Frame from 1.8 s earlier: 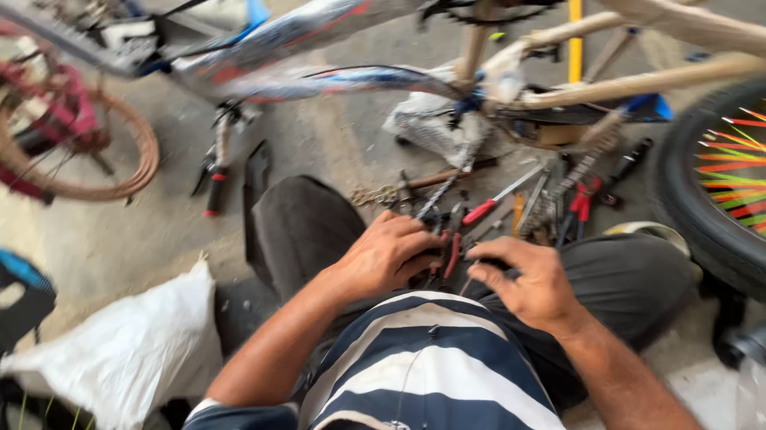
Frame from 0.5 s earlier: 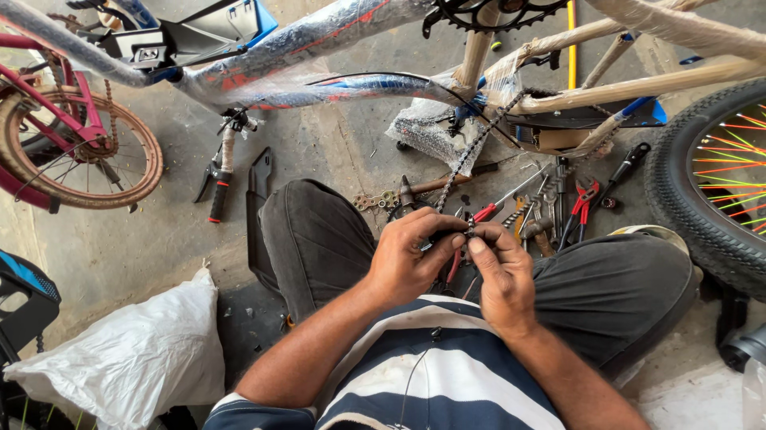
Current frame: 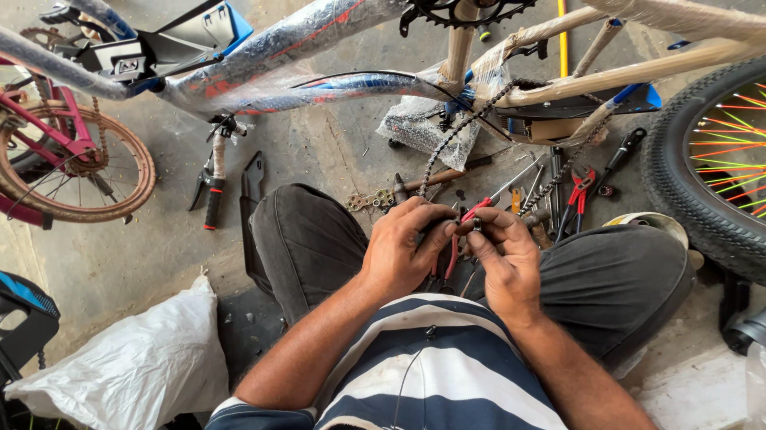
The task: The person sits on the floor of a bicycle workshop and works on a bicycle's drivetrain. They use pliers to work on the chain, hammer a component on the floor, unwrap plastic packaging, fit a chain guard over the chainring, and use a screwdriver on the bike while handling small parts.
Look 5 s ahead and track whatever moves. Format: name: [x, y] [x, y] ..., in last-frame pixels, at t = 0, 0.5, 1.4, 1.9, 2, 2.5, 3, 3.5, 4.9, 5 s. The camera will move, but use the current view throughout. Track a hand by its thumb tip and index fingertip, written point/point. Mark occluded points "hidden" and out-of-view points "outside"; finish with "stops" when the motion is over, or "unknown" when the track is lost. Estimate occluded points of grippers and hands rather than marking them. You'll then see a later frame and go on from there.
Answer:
black bicycle chain: [464, 223] [459, 225] [462, 235] [467, 235] [468, 235] [457, 239] [446, 234] [451, 256] [446, 261] [446, 261]
left hand: [452, 227]/[450, 211] [450, 228]/[451, 214] [456, 242]/[456, 231] [460, 258]/[469, 227] [453, 256]/[468, 227] [434, 260]/[457, 238] [432, 252]/[443, 230] [428, 267]/[437, 255] [437, 268]/[436, 260] [435, 266]/[431, 261]
right hand: [475, 239]/[479, 217] [473, 233]/[469, 221] [471, 245]/[471, 234] [477, 246]/[479, 240] [480, 244]/[482, 239] [464, 247]/[463, 234] [449, 251]/[453, 238] [466, 271]/[468, 258] [465, 271]/[463, 268] [465, 274]/[465, 268]

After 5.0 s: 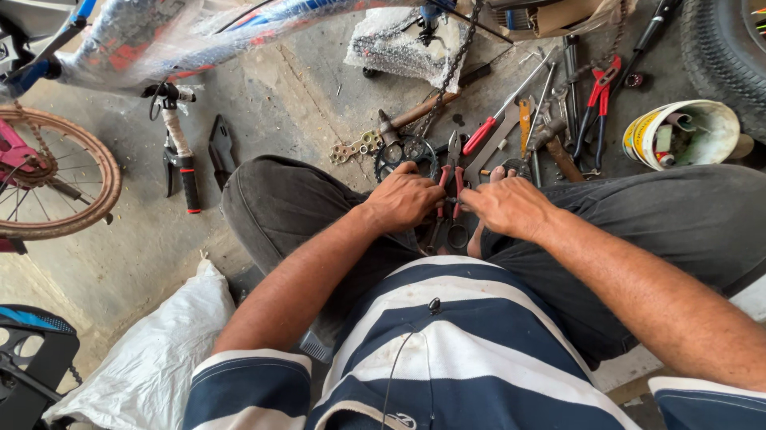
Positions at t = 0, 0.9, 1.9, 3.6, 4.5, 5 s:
black bicycle chain: [452, 198] [451, 188] [442, 90] [407, 91] [401, 92] [403, 103]
small hammer with light wooden handle: [414, 115] [414, 115] [414, 115] [414, 115] [465, 123] [495, 114]
left hand: [441, 206]/[436, 201] [435, 193]/[426, 196] [481, 148]/[475, 139] [412, 88]/[407, 91] [403, 91]/[397, 95] [404, 101]/[398, 104]
right hand: [475, 209]/[474, 202] [468, 191]/[474, 189] [481, 123]/[496, 112] outside [474, 145]/[470, 124] [524, 128]/[529, 115]

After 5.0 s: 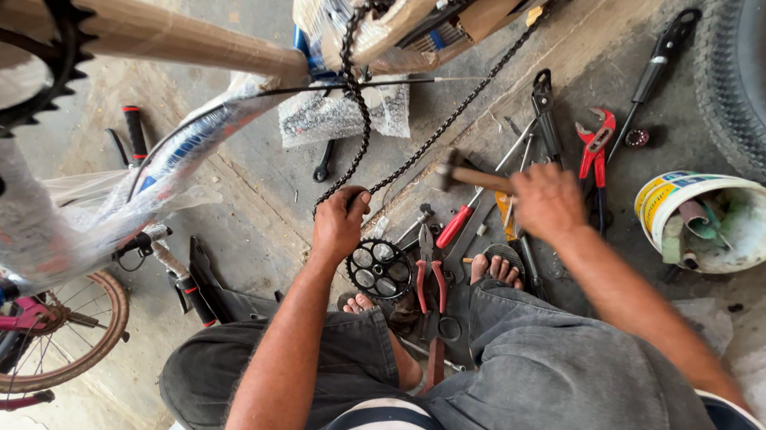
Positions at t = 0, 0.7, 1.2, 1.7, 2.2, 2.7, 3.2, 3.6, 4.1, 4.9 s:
black bicycle chain: [369, 191] [386, 200] [388, 196] [404, 201] [465, 208] [464, 203] [464, 199] [466, 199] [467, 195] [463, 191]
small hammer with light wooden handle: [479, 178] [472, 162] [482, 136] [495, 142] [502, 157] stops
large hammer with dark wooden handle: [583, 254] [583, 254] [583, 254] [583, 254] [583, 254] [583, 254] [583, 254] [583, 254] [576, 257] [512, 234]
left hand: [367, 193]/[366, 191] [383, 202]/[381, 199] [386, 196]/[383, 194] [404, 208]/[402, 197] [452, 207]/[447, 205] [456, 197]/[443, 197] [461, 191]/[451, 192] [462, 189]/[454, 190] stops
right hand: [514, 192]/[518, 177] [490, 136]/[477, 128] [507, 189]/[511, 183] [461, 183]/[469, 167] [484, 220]/[487, 208] [480, 219]/[485, 212] [483, 222]/[486, 217] [514, 236]/[524, 218] [541, 245]/[556, 233] [500, 233]/[509, 212]

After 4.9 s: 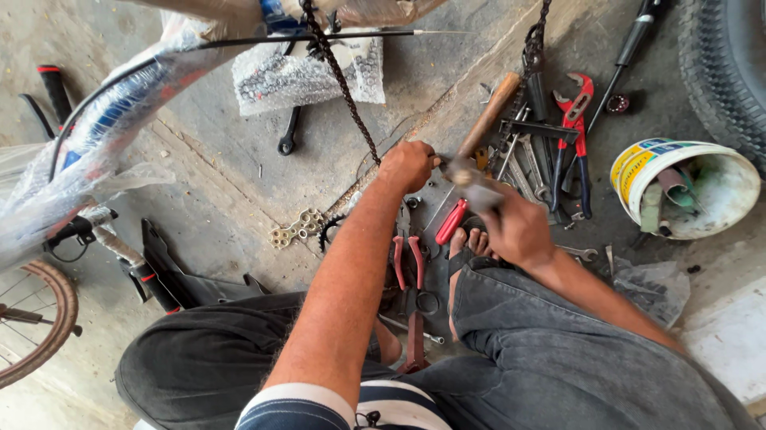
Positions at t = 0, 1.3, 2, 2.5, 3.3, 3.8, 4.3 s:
black bicycle chain: [439, 161] [449, 176] [437, 173] [441, 176] stops
large hammer with dark wooden handle: [497, 207] hidden hidden hidden hidden [541, 233] [541, 233]
left hand: [441, 159]/[433, 161] [446, 173]/[435, 168] [429, 170]/[422, 168] stops
right hand: [478, 204]/[487, 182] [456, 192]/[466, 167] [456, 173]/[440, 155] [451, 196]/[459, 188] [456, 193]/[461, 177] [436, 223]/[428, 200] [439, 214]/[437, 204]

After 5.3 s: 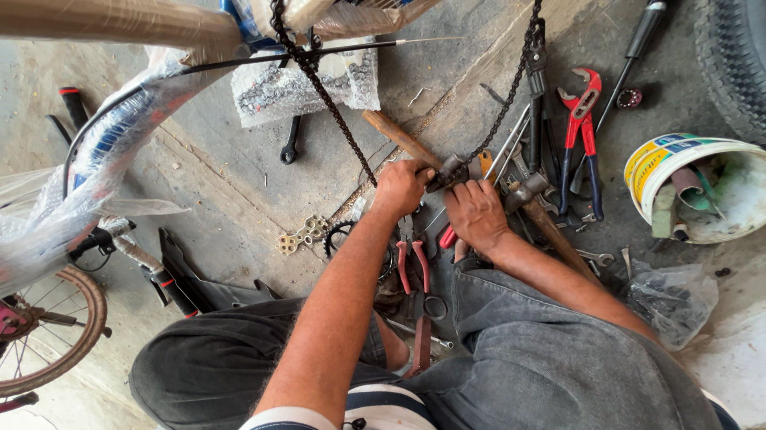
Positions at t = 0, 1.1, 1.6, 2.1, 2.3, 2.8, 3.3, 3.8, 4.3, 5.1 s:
large hammer with dark wooden handle: [552, 233] [552, 233] [557, 238] [515, 231] [498, 209] [522, 222] [526, 215] [537, 227] hidden hidden
right hand: [450, 206]/[449, 197] [450, 188]/[455, 174] [523, 223]/[553, 205] [503, 232]/[512, 213] [489, 214]/[498, 196] [505, 221]/[514, 202] [512, 212]/[524, 192] [513, 214]/[527, 194] [458, 181]/[459, 165] [461, 186]/[471, 182]

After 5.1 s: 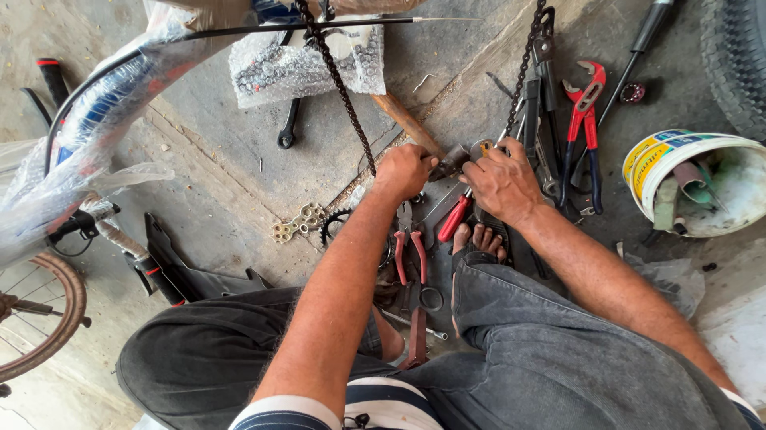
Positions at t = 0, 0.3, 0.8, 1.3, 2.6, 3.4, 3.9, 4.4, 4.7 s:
large hammer with dark wooden handle: hidden hidden [573, 240] [515, 225] [511, 196] [551, 221] stops
right hand: [460, 178]/[470, 173] [461, 180]/[467, 170] [470, 190]/[478, 157] [502, 223]/[511, 200] [496, 195]/[504, 168] [456, 213]/[452, 201] [428, 214]/[432, 207] [447, 174]/[451, 157] [446, 175]/[451, 153]

